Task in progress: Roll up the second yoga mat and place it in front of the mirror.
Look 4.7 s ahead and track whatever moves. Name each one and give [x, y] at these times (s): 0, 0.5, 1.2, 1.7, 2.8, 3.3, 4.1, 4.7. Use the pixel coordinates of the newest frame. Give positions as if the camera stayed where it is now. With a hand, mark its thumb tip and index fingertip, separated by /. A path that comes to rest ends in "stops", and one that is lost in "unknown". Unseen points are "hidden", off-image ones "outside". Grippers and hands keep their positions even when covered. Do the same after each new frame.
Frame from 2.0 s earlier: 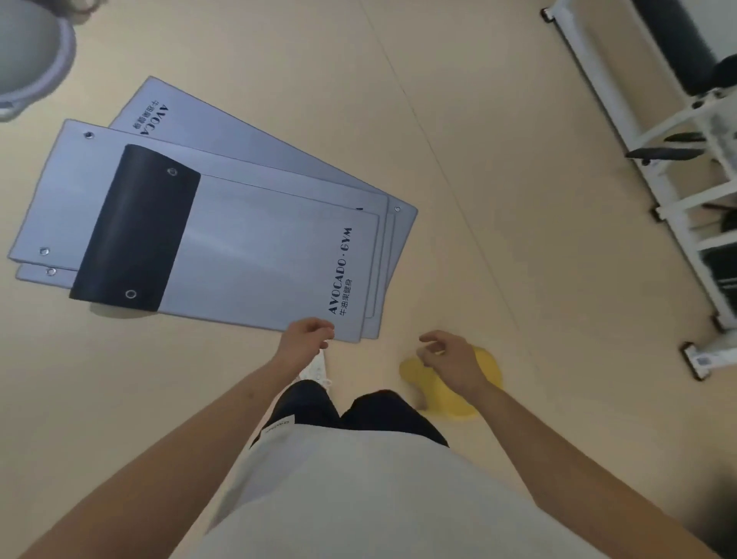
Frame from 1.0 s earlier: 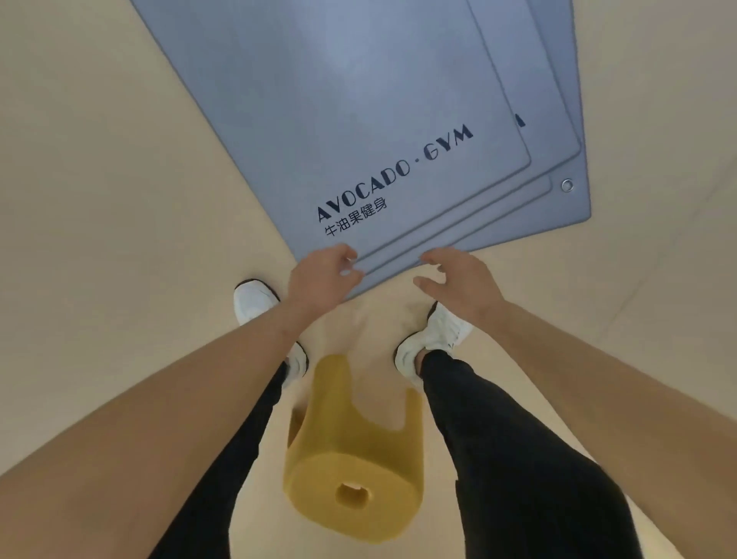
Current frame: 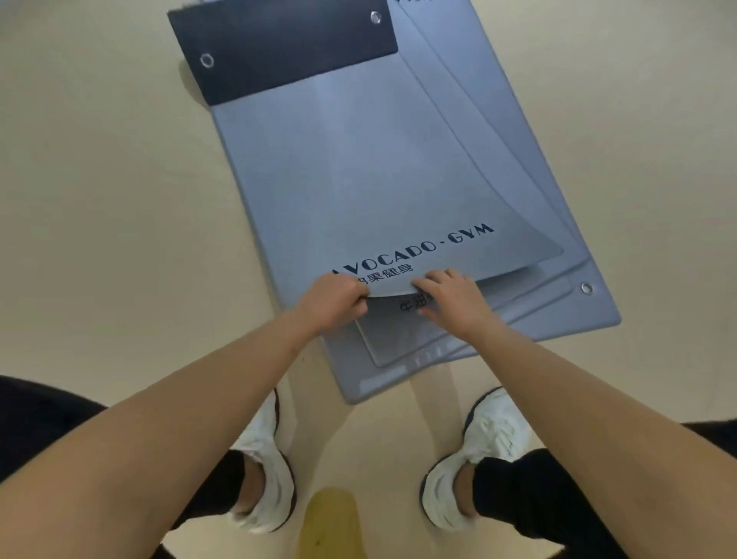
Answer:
grey-blue yoga mat with black underside: [346, 150] [302, 158] [307, 168] [324, 184] [349, 259] [346, 258] [341, 262] [340, 267]
left hand: [355, 298]/[353, 301] [200, 330]/[216, 329] [251, 320]/[237, 317] [303, 322]/[279, 347] [324, 370]/[310, 333] [325, 348]/[312, 328] [320, 374]/[305, 366] [316, 339]/[295, 342]
right hand: [419, 314]/[415, 283] [385, 307]/[405, 313] [362, 295]/[401, 315] [372, 302]/[398, 311] [377, 353]/[385, 318] [371, 330]/[384, 309] [376, 355]/[413, 347] [379, 357]/[383, 321]

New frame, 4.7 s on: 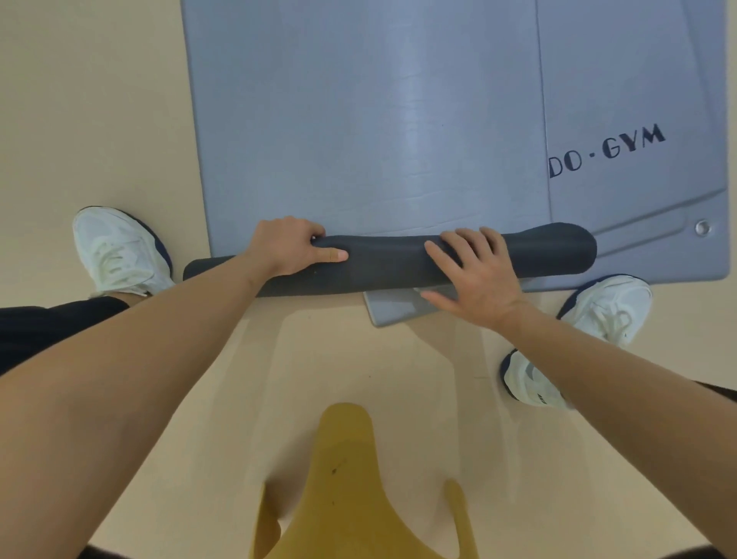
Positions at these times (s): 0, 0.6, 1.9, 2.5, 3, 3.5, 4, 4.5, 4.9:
grey-blue yoga mat with black underside: [374, 150] [375, 131] [374, 105] [374, 147] [368, 129] [368, 115] [369, 104] [370, 66] [368, 62]
left hand: [347, 251]/[318, 248] [352, 282]/[336, 234] [355, 246]/[326, 222] [356, 306]/[356, 244] [367, 260]/[361, 215] [359, 216]/[351, 188] [361, 253]/[349, 182] [365, 201]/[358, 154] [365, 198]/[353, 134]
right hand: [424, 286]/[436, 241] [414, 239]/[416, 205] [411, 237]/[426, 212] [407, 263]/[425, 251] [418, 262]/[431, 224] [415, 235]/[430, 195] [412, 197]/[424, 170] [420, 221]/[440, 147] [418, 184]/[432, 138]

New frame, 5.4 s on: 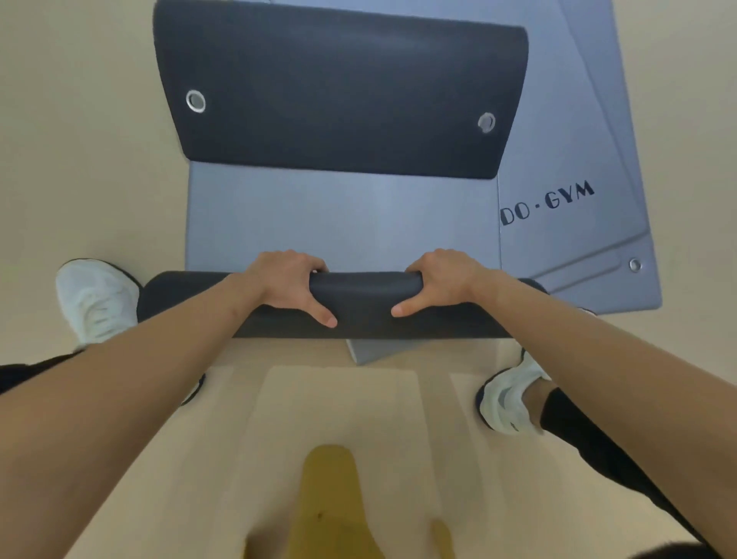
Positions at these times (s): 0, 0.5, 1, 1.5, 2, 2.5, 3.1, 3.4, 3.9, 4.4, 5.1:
grey-blue yoga mat with black underside: [343, 190] [356, 213] [357, 194] [358, 185] [361, 175] [365, 159] [357, 207] [344, 267] [342, 263] [341, 256] [347, 235]
left hand: [337, 324]/[327, 283] [334, 369]/[333, 300] [345, 301]/[343, 252] [342, 290]/[344, 246] [350, 286]/[341, 226] [365, 241]/[360, 184] [363, 297]/[352, 246] [355, 357]/[347, 300] [374, 358]/[363, 290] [377, 352]/[365, 284] [378, 353]/[367, 286]
right hand: [393, 312]/[411, 292] [395, 329]/[407, 302] [402, 302]/[413, 272] [397, 297]/[411, 253] [401, 241]/[413, 204] [397, 266]/[418, 195] [402, 300]/[407, 240] [394, 357]/[394, 292] [489, 248]/[515, 237] [495, 222]/[497, 234] [458, 160]/[488, 92]

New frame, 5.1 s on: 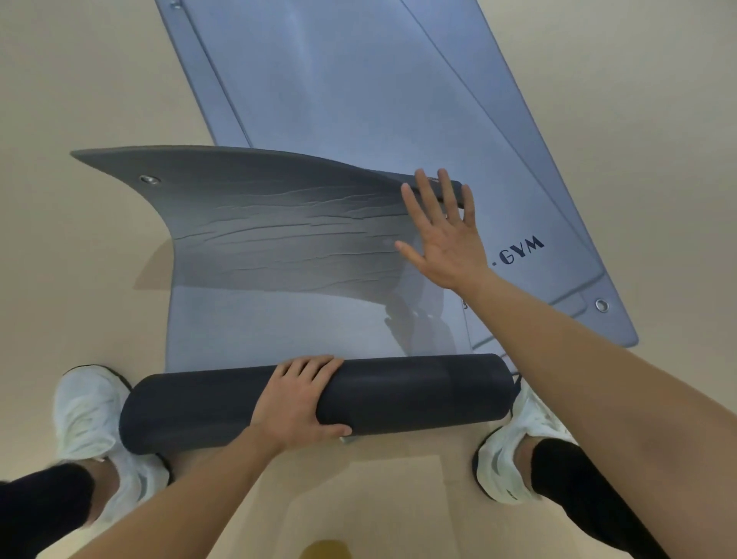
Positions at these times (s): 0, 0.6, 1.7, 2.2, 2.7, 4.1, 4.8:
grey-blue yoga mat with black underside: [311, 317] [308, 300] [313, 284] [312, 259] [320, 231] [313, 325] [314, 300]
left hand: [353, 427]/[339, 360] [352, 411]/[341, 347] [334, 366]/[324, 320] [331, 296]/[317, 266] [324, 316]/[313, 242] [328, 389]/[327, 331] [306, 335]/[288, 296]
right hand: [399, 240]/[412, 186] [384, 328]/[393, 304] [364, 337]/[378, 293] [364, 331]/[376, 275] [358, 276]/[374, 238] [367, 367]/[380, 323] [351, 319]/[362, 277]

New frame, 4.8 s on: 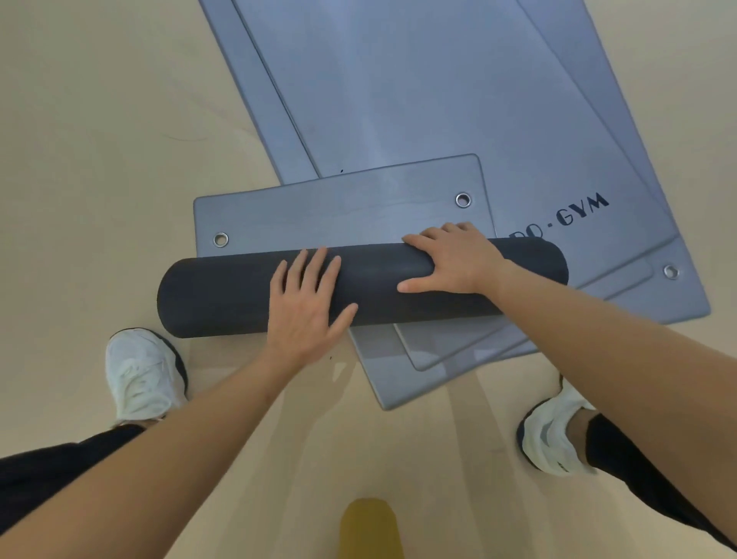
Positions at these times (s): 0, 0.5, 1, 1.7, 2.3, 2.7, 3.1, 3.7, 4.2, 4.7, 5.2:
grey-blue yoga mat with black underside: [357, 265] [354, 246] [357, 228] [362, 218] [362, 211] [375, 267] [392, 321] [385, 291] [371, 261] [360, 233] [371, 224]
left hand: [350, 302]/[329, 260] [355, 249]/[334, 218] [330, 213]/[309, 189] [232, 222]/[169, 207] [191, 214]/[171, 216] [209, 316]/[200, 311] [218, 357]/[207, 357] [271, 337]/[195, 317] [265, 284]/[216, 260] [378, 265]/[351, 203] [384, 252]/[349, 183]
right hand: [399, 286]/[407, 240] [391, 280]/[404, 231] [387, 248]/[391, 186] [419, 225]/[446, 191] [409, 207]/[434, 171] [419, 254]/[448, 215] [409, 318]/[437, 271] [352, 315]/[350, 262] [379, 306]/[378, 251] [421, 224]/[428, 179] [497, 206]/[545, 156]

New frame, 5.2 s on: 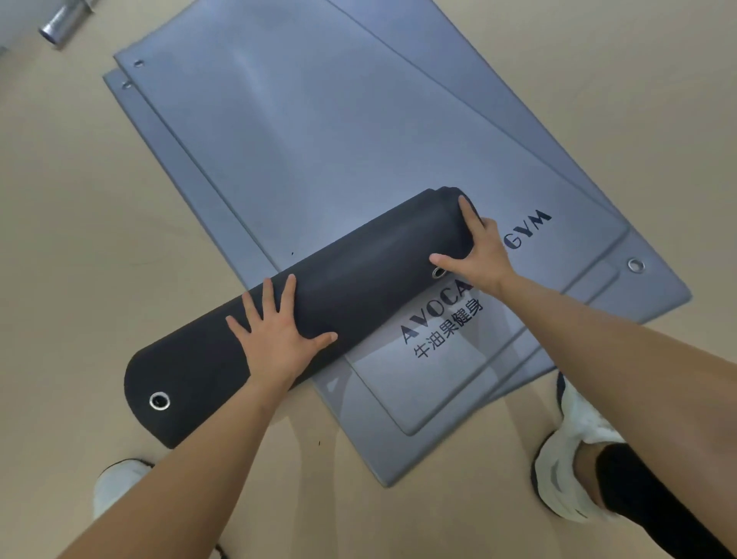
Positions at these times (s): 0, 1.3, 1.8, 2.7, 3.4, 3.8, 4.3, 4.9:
grey-blue yoga mat with black underside: [317, 305] outside outside outside hidden outside hidden hidden
left hand: [337, 329]/[287, 273] outside/[216, 440] outside/[186, 481] outside unknown
right hand: [432, 257]/[463, 199] outside/[292, 413] outside/[225, 507] outside unknown

